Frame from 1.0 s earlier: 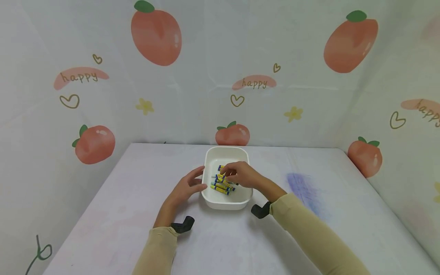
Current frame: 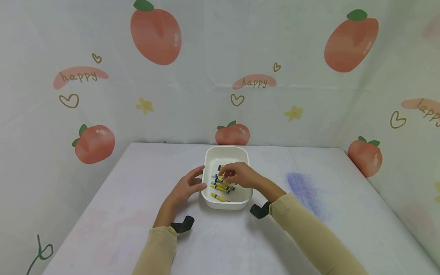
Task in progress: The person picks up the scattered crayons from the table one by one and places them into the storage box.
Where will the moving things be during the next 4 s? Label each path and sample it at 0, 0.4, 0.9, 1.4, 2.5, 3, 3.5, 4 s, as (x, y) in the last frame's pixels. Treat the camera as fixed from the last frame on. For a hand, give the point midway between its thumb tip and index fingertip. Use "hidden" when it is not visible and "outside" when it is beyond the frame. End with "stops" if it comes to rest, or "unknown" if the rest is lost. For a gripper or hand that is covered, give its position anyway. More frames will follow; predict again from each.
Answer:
orange crayon with yellow wrapper: hidden (266, 193) (266, 193) (266, 193) (265, 192) (264, 188) (261, 175) (250, 163)
right hand: (220, 179) (230, 174) (246, 173) (254, 180) (259, 190) (261, 185) (256, 172) (246, 160)

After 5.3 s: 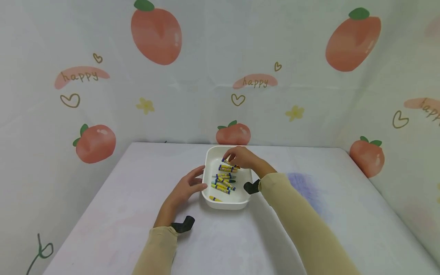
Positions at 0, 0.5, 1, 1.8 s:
right hand: (225, 163) (223, 164) (223, 165) (215, 178)

